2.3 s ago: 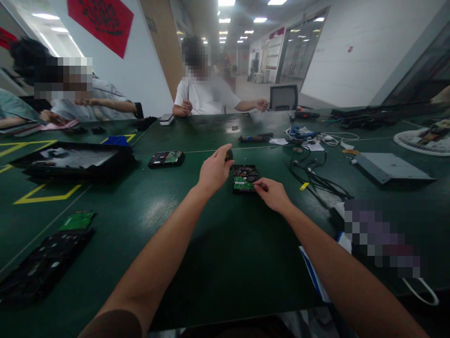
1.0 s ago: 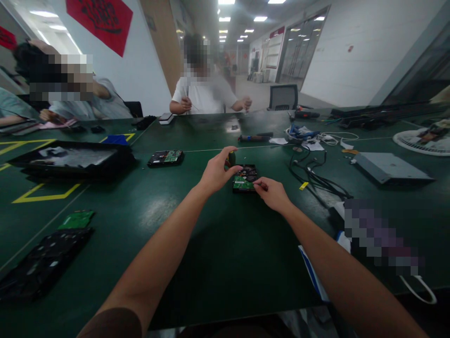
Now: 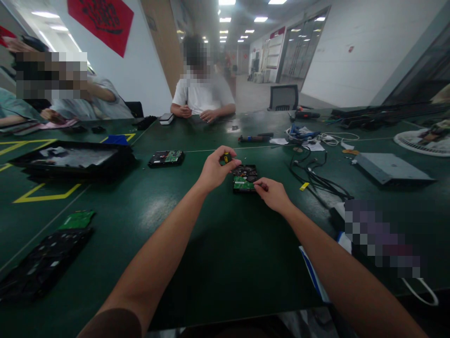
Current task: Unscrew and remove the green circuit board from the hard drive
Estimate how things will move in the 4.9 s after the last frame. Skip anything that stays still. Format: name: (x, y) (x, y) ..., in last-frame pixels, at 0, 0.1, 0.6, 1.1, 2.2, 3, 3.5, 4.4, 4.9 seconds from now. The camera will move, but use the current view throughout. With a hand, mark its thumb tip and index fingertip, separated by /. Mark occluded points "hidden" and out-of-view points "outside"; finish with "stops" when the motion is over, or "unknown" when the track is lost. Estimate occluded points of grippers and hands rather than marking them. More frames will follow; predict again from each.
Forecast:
left hand: (239, 161)/(236, 156) (236, 160)/(236, 155) (232, 159)/(236, 147) (230, 159)/(235, 143) (232, 161)/(235, 147) (237, 159)/(236, 155) (238, 160)/(236, 155) (234, 158)/(237, 149) (236, 158)/(241, 146)

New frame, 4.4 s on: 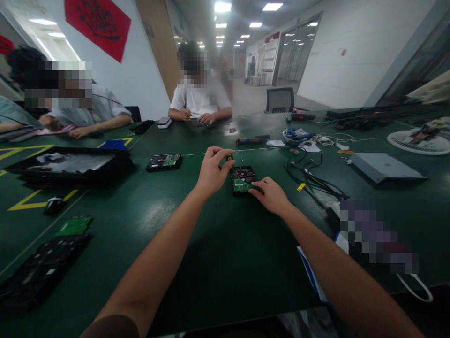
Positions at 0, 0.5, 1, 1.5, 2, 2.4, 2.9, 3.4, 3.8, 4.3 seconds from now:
left hand: (231, 161)/(234, 152) (233, 161)/(237, 149) (238, 161)/(238, 159) (231, 160)/(236, 162) (229, 159)/(235, 163) (233, 158)/(235, 161) (235, 155)/(239, 159) (230, 151)/(235, 156) stops
right hand: (251, 190)/(251, 183) (254, 188)/(253, 184) (254, 187)/(253, 184) (254, 187)/(254, 185) (254, 187)/(254, 185) (254, 188)/(254, 184) (257, 184)/(256, 181) (263, 187)/(261, 186) stops

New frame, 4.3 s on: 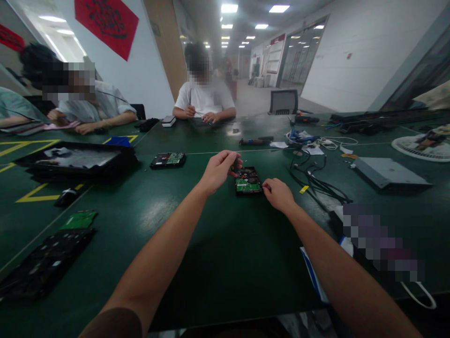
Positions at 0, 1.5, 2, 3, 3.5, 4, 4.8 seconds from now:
black and yellow screwdriver: (235, 167) (221, 174) (220, 175) (225, 183) (218, 184) (214, 185) (209, 189)
hard drive with green circuit board: (247, 181) (246, 179) (245, 180) (246, 181) (237, 184) stops
left hand: (237, 153)/(241, 157) (236, 186)/(242, 185) (236, 185)/(241, 182) (231, 163)/(231, 173) (226, 163)/(228, 174) (226, 168)/(225, 178) (226, 172)/(223, 181)
right hand: (265, 187)/(263, 187) (248, 186)/(245, 187) (256, 182)/(253, 180) (259, 182)/(258, 184) (249, 187)/(250, 192) (245, 187)/(254, 173) (268, 186)/(266, 182)

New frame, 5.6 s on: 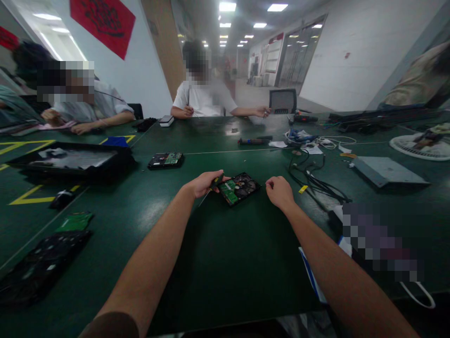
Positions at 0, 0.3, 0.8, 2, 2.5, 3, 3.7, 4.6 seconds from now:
black and yellow screwdriver: (214, 184) (219, 185) (221, 185) (225, 165) (226, 165) (224, 163) (226, 165) (229, 164)
left hand: (225, 171)/(230, 178) (231, 173)/(235, 180) (230, 168)/(235, 176) (232, 164)/(231, 156) (233, 164)/(231, 157) (232, 161)/(227, 156) (229, 163)/(234, 155) (234, 161)/(239, 153)
right hand: (269, 184)/(267, 185) (273, 184)/(266, 183) (251, 190)/(250, 183) (241, 206)/(235, 189) stops

